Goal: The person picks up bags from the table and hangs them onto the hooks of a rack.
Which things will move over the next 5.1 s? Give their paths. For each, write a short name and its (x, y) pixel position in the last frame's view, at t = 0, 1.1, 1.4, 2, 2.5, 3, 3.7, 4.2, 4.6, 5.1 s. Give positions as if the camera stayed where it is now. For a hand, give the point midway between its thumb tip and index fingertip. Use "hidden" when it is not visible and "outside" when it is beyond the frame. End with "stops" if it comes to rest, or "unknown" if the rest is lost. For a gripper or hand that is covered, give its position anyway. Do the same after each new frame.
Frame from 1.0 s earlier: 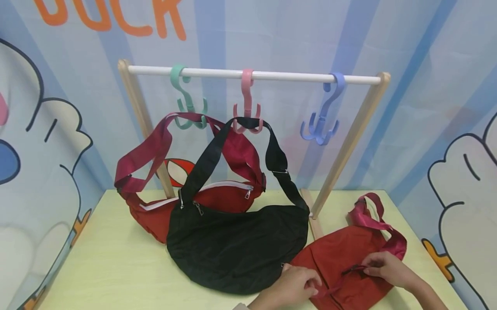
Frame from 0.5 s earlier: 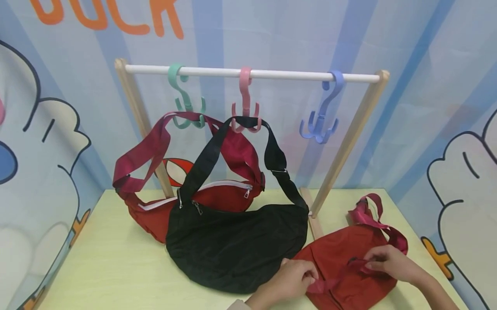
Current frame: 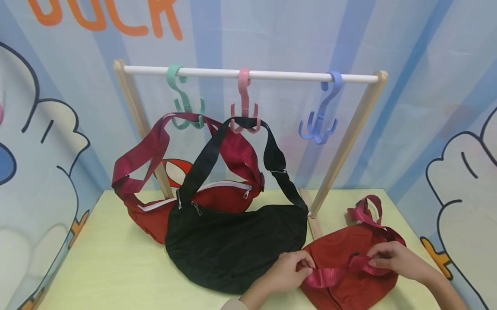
red shoulder bag with crimson strap: (347, 267) (348, 268) (348, 269) (345, 273) (341, 274) (337, 274) (331, 273) (324, 271) (319, 271) (315, 270)
left hand: (306, 261) (309, 257) (308, 254) (297, 240) (296, 236) (297, 224) (297, 209) (297, 199) (298, 190) (300, 182)
right hand: (358, 253) (356, 246) (356, 244) (366, 254) (367, 240) (367, 220) (366, 203) (364, 191) (361, 182) (356, 176)

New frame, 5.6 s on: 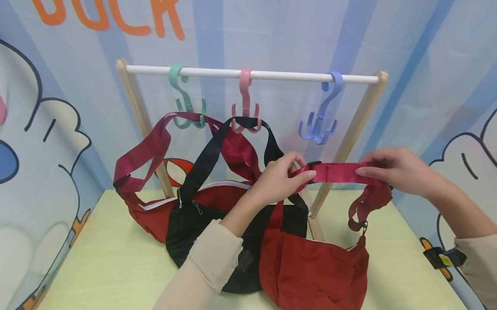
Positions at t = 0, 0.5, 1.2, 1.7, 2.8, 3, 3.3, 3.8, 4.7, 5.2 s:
red shoulder bag with crimson strap: (313, 270) (311, 270) (302, 265) (300, 257) (290, 243) (290, 243) (288, 242) (287, 243) stops
left hand: (304, 170) (303, 165) (294, 151) (287, 137) (282, 124) (281, 121) (280, 119) (278, 117) (276, 120) (278, 131)
right hand: (348, 172) (345, 165) (351, 157) (364, 154) (359, 129) (357, 127) (355, 126) (350, 121) (345, 125) (348, 133)

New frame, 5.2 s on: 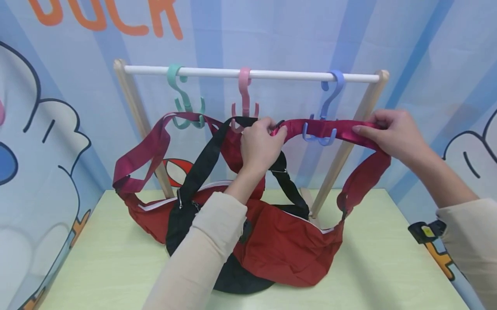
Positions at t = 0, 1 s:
left hand: (278, 131) (278, 148)
right hand: (349, 132) (349, 143)

